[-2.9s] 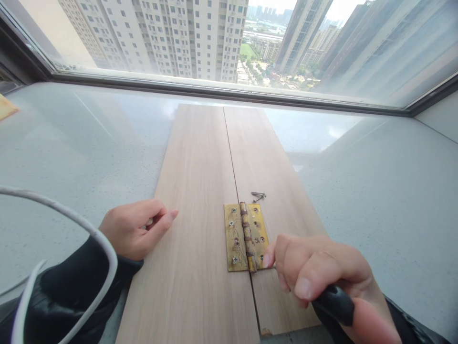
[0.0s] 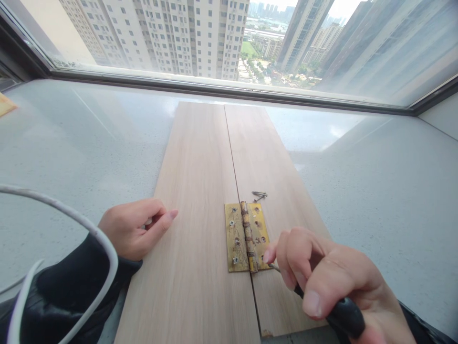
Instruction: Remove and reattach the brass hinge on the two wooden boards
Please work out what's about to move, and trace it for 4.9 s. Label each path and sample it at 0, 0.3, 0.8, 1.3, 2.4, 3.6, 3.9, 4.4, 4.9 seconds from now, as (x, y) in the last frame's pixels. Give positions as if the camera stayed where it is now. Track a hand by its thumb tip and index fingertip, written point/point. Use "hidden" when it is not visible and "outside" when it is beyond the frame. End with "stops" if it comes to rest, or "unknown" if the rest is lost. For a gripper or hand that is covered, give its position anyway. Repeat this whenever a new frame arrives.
black-handled screwdriver: (328, 308) (329, 313) (333, 320) (350, 313) hidden (311, 274) (288, 198) (314, 191) (256, 184)
small metal screw: (264, 259) (264, 259) (265, 260) (270, 264) (265, 260) (269, 254) (259, 199) (258, 201) hidden
right hand: outside/(310, 306) (363, 307)/(318, 316) outside/(331, 317) (433, 317)/(397, 337) (281, 264)/(289, 282) (284, 249)/(277, 258) (266, 194)/(267, 197) (296, 195)/(292, 190) (249, 187)/(244, 191)

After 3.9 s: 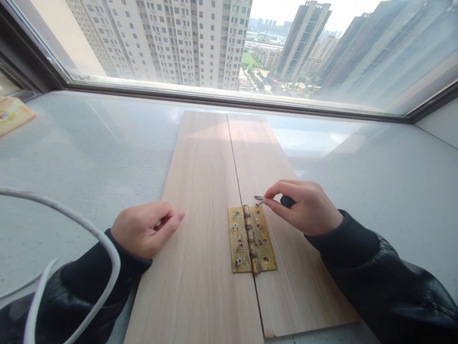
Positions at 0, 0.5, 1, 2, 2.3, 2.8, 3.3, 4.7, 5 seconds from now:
black-handled screwdriver: (288, 202) (311, 194) (258, 187) (248, 196) (242, 209) (243, 206) hidden (241, 206) (242, 209)
right hand: (267, 198)/(268, 201) (294, 198)/(290, 193) (252, 190)/(248, 193) (240, 199)/(235, 203) (225, 222)/(229, 206) (235, 209)/(230, 206) (226, 219)/(261, 226) (241, 209)/(231, 202) (250, 204)/(224, 215)

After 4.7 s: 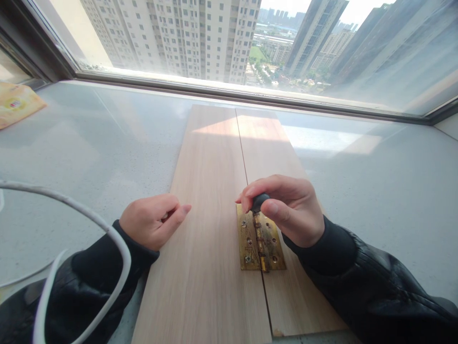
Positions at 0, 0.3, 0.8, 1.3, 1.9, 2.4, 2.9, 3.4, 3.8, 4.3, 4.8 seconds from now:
right hand: (259, 207)/(248, 200) (270, 202)/(240, 212) (262, 212)/(259, 198) (276, 194)/(244, 212) (261, 195)/(235, 211) (266, 219)/(253, 201) (269, 218)/(243, 213) (263, 202)/(237, 214) (272, 217)/(247, 201) (273, 187)/(239, 209) (264, 192)/(239, 212)

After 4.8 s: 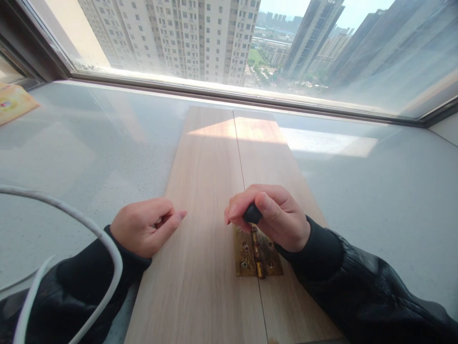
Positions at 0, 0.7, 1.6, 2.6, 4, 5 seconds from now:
black-handled screwdriver: (252, 214) (258, 214) (256, 211) (260, 206) (262, 207) (303, 185)
right hand: (259, 197)/(233, 219) (274, 188)/(247, 219) (256, 224)/(239, 203) (270, 209)/(239, 213) (270, 208)/(246, 193) (284, 187)/(289, 205)

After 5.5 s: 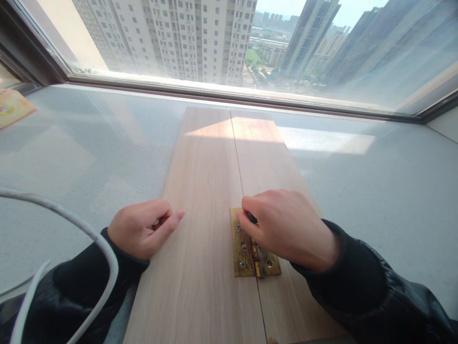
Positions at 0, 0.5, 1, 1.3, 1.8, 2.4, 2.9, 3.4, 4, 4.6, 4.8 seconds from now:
black-handled screwdriver: (251, 217) (255, 219) (263, 209) (285, 190) (291, 172) (254, 207) (259, 210) (250, 213) (250, 219) (240, 212) (240, 210)
small metal screw: (241, 213) (241, 213) (242, 209) (266, 198) (265, 200) hidden hidden hidden hidden hidden hidden
right hand: (244, 210)/(262, 223) (253, 216)/(259, 221) (258, 211)/(251, 212) (274, 196)/(270, 199) (271, 180)/(270, 184) (257, 192)/(245, 209) (262, 194)/(253, 217) (251, 196)/(242, 214) (246, 205)/(253, 226) (229, 192)/(227, 200) (244, 192)/(239, 213)

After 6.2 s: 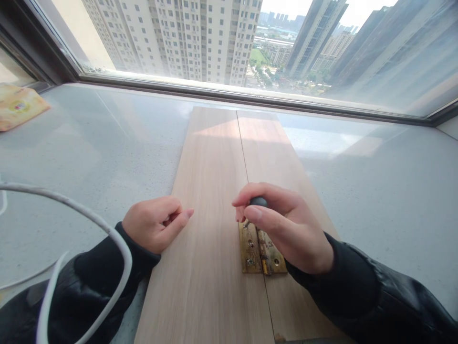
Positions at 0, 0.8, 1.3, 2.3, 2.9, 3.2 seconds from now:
black-handled screwdriver: (255, 205) (255, 205) (254, 208) (253, 215) (258, 216) (264, 227)
right hand: (241, 208)/(236, 207) (239, 200)/(240, 209) (244, 211)/(257, 216) (237, 226)/(239, 214) (268, 192)/(256, 210) (270, 242)/(257, 224)

